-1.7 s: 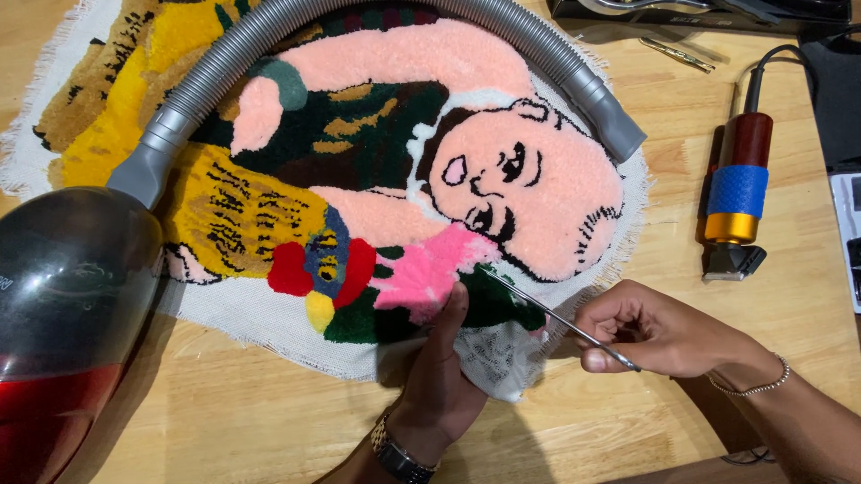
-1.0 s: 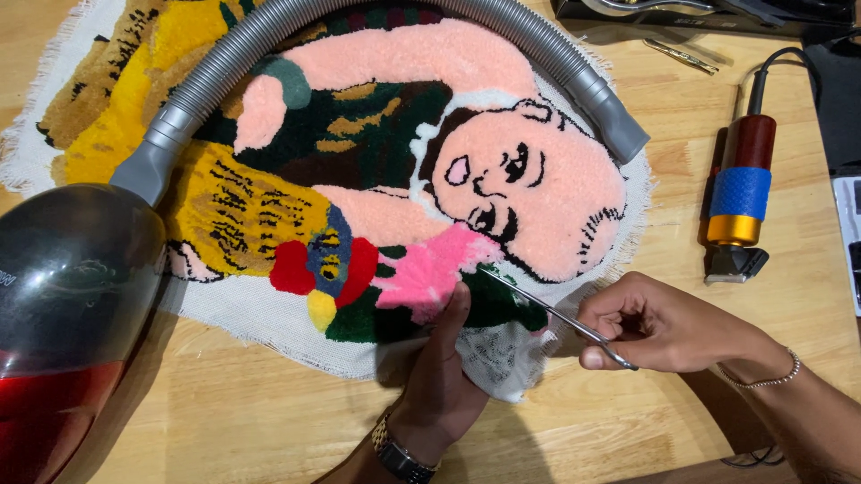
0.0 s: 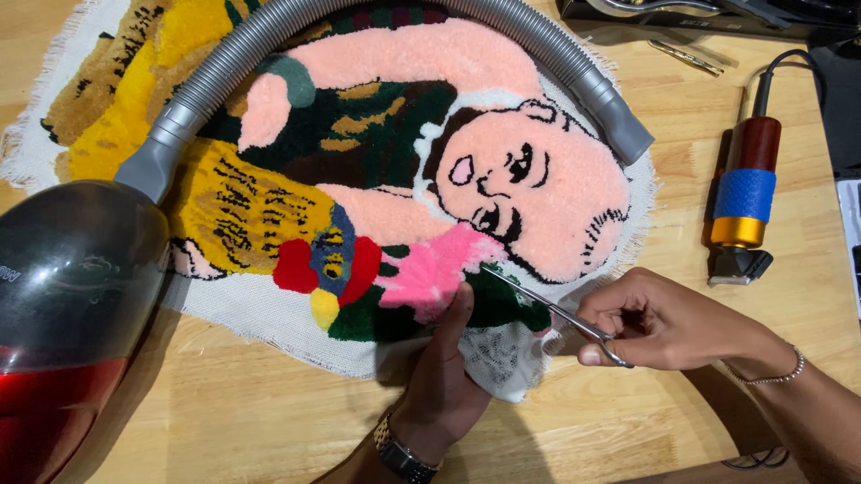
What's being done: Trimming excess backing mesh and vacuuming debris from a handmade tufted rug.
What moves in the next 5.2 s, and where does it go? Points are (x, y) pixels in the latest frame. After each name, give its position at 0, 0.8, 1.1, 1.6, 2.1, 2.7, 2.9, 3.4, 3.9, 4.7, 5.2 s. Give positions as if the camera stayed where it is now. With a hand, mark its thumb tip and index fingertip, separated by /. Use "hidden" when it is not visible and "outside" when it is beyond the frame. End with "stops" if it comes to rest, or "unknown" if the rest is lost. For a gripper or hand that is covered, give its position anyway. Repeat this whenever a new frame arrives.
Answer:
steel scissors: (560, 311) (554, 306) (576, 324) (575, 254) (600, 262) (608, 297) stops
tufted rug with mesh backing: (350, 172) (349, 173) (348, 171) (355, 179) (354, 197) stops
grey ribbed vacuum hose: (323, 5) (323, 5) (323, 5) (323, 5) (323, 5) outside outside outside outside (345, 34) (313, 87)
left hand: (463, 289)/(504, 273) (464, 288)/(506, 276) (460, 286)/(507, 274) (498, 364)/(522, 355) (445, 333)/(456, 320) (367, 260)/(343, 233) (382, 282)/(368, 263) (412, 290)/(397, 274) (309, 305)/(290, 277) outside outside
right hand: (581, 357)/(610, 357) (579, 353)/(602, 358) (599, 370)/(632, 362) (588, 303)/(587, 258) (599, 299)/(625, 272) (613, 132)/(636, 105) (584, 147)/(601, 145) (436, 241)/(429, 228) (417, 238)/(414, 222) (250, 221)/(264, 225) (93, 319)/(115, 295)

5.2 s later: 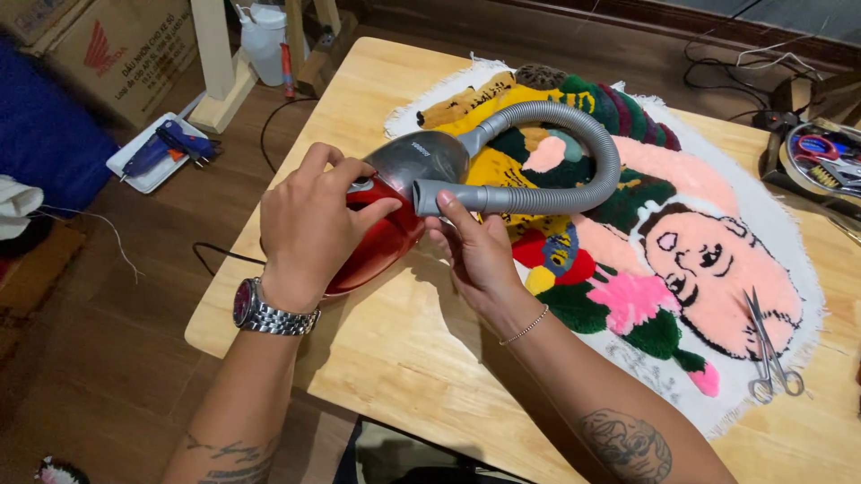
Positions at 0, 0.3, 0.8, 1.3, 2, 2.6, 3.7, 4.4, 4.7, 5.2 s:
grey ribbed vacuum hose: (592, 134) (589, 136) (646, 101) (692, 90) (715, 118) (707, 127) (730, 125) (731, 130) (713, 126) (726, 127)
left hand: (391, 206)/(364, 176) (396, 206)/(368, 174) (474, 197)/(435, 158) (660, 379)/(642, 257) (662, 379)/(637, 253) (666, 381)/(639, 249) stops
right hand: (445, 197)/(446, 195) (441, 205)/(442, 199) (693, 256)/(690, 235) (687, 269)/(689, 244) (692, 299)/(701, 280) (720, 307)/(715, 282) (703, 308)/(720, 270) (705, 323)/(713, 299) (693, 314)/(701, 293) (706, 311)/(717, 288)

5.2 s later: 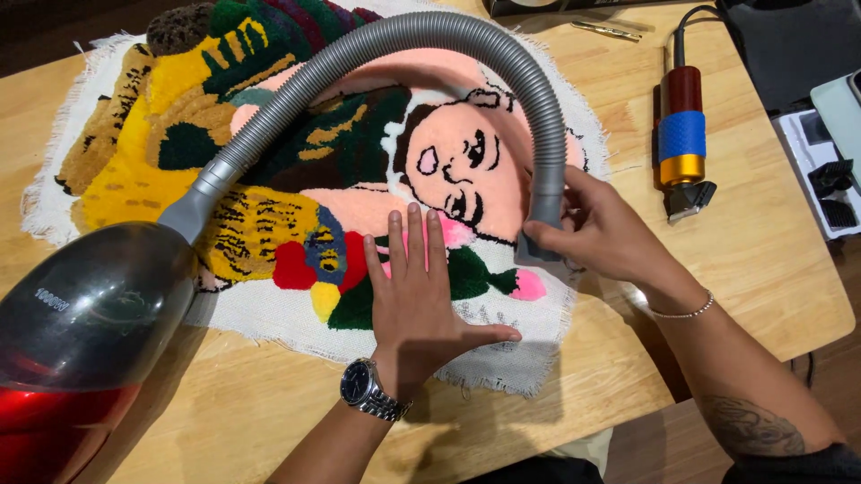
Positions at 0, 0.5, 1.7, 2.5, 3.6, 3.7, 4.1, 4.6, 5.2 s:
steel scissors: (571, 255) (571, 255) (571, 255) (571, 255) (575, 220) (581, 222) (613, 263) (674, 181) (612, 142)
grey ribbed vacuum hose: (417, 30) (417, 21) (405, 45) (399, 46) (380, 20) (378, 17) outside outside outside
left hand: (519, 338)/(425, 214) (521, 341)/(425, 216) (548, 320)/(555, 278) (535, 315)/(536, 290) (529, 220)/(525, 207) (527, 216)/(522, 204) (551, 195)/(537, 176) (529, 153)/(517, 145) (537, 184)/(525, 169)
right hand: (520, 240)/(522, 205) (532, 232)/(529, 188) (558, 207)/(551, 171) (549, 207)/(543, 173) (571, 262)/(584, 227) (580, 267)/(593, 239) (612, 294)/(620, 259) (650, 226)/(677, 217) (617, 57)/(616, 59)

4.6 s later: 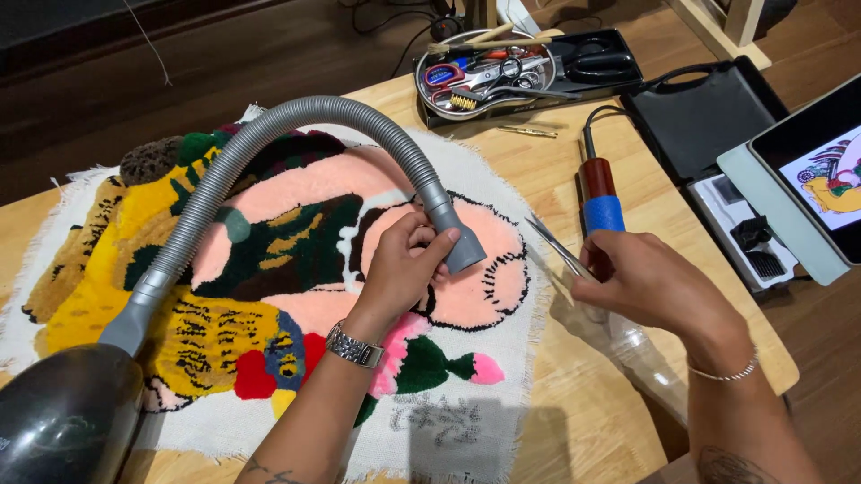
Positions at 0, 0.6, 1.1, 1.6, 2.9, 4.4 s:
steel scissors: (565, 255) (508, 236) stops
grey ribbed vacuum hose: (296, 113) (291, 126) (279, 151) (287, 151) stops
gold tweezers: (527, 130) (514, 125) (540, 256) (511, 329) (506, 333) (525, 321)
left hand: (456, 234)/(450, 225) (464, 262)/(457, 247) (461, 289)/(458, 274) (464, 296)/(459, 271) (465, 300)/(459, 273) (467, 304)/(461, 278)
right hand: (569, 287)/(592, 276) (532, 139)/(532, 139) (544, 255)/(540, 254) (510, 346)/(502, 336) (506, 350)/(499, 339) (522, 336)/(522, 325)

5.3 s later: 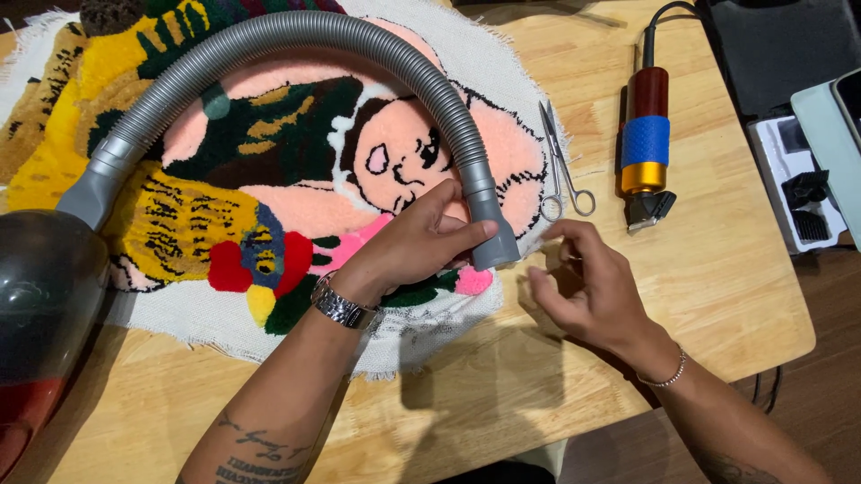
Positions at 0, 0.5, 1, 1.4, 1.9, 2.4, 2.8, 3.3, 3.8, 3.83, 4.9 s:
grey ribbed vacuum hose: (293, 30) (297, 21) (293, 13) (293, 13) (291, 2) outside outside outside (282, 9) (280, 7) outside
gold tweezers: (541, 246) (540, 263) (508, 317) (488, 339) (506, 289) (524, 238) (499, 235) (489, 212) (470, 165) (472, 163) (476, 158)
left hand: (493, 226)/(488, 198) (485, 201)/(483, 186) (486, 206)/(481, 188) (484, 204)/(480, 188) (451, 213)/(455, 191) (412, 197)/(415, 181) (413, 198)/(413, 180) (385, 214)/(381, 185) (412, 223)/(411, 196) (412, 226)/(410, 199) (435, 296)/(420, 235)
right hand: (541, 266)/(543, 249) (538, 294)/(526, 270) (517, 362)/(506, 333) (484, 382)/(471, 350) (491, 337)/(473, 306) (526, 231)/(499, 243) (482, 252)/(474, 238) (476, 225)/(487, 206) (461, 175)/(468, 160) (462, 175)/(469, 159) (470, 168)/(475, 154)

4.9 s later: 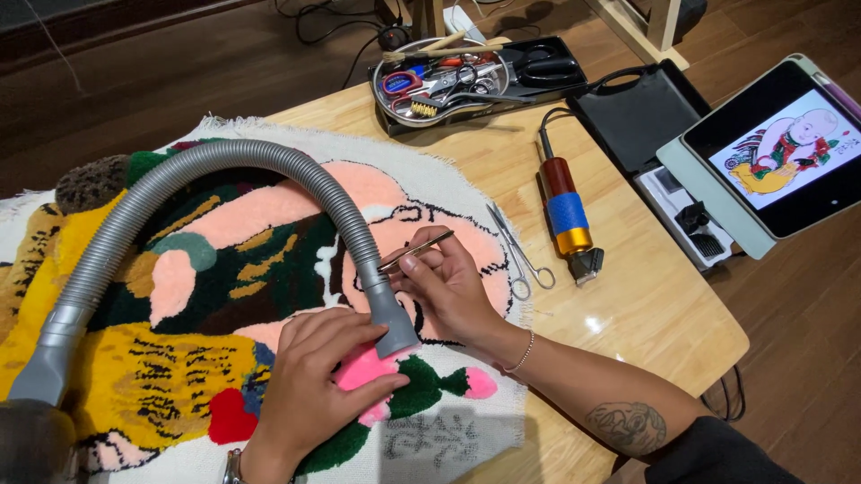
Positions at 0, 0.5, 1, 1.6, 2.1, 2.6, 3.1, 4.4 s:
gold tweezers: (414, 250) (434, 287) (415, 336) (410, 339) (409, 342) (412, 339) (415, 333) (420, 326)
left hand: (404, 383)/(379, 328) (414, 415)/(373, 303) (401, 386)/(371, 306) (409, 405)/(375, 307) (408, 405)/(373, 306) (410, 404)/(365, 301) (411, 403)/(363, 299) (405, 381)/(362, 298)
right hand: (411, 260)/(413, 247) (419, 310)/(417, 293) (407, 354)/(395, 344) (405, 355)/(396, 345) (402, 356)/(393, 346) (404, 351)/(395, 342) (407, 346)/(397, 338) (406, 340)/(399, 330)

